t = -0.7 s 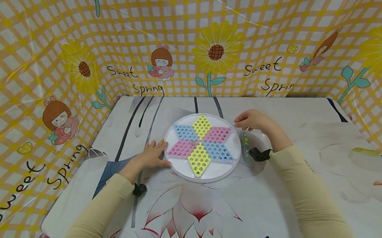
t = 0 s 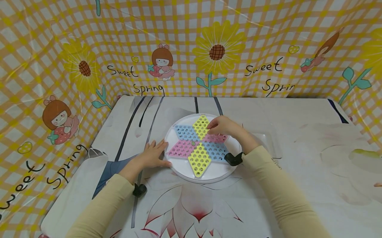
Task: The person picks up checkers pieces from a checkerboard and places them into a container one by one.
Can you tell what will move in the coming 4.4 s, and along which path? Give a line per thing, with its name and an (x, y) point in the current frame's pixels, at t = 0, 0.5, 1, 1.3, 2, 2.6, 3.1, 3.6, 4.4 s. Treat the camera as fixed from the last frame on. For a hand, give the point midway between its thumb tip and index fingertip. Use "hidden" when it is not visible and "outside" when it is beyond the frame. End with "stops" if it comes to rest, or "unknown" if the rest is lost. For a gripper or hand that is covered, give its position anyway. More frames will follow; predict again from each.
green glass marble: (193, 143) (193, 143) (193, 143) (193, 143) (194, 143) (195, 142) (200, 137) (210, 128) (231, 123)
right hand: (218, 131) (208, 137) (203, 143) (203, 144) (203, 145) (204, 144) (210, 135) (220, 129) (239, 123)

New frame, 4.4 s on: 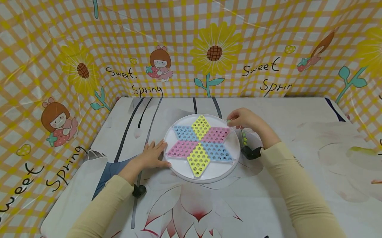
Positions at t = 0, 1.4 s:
green glass marble: (229, 123) (256, 123)
right hand: (237, 123) (262, 124)

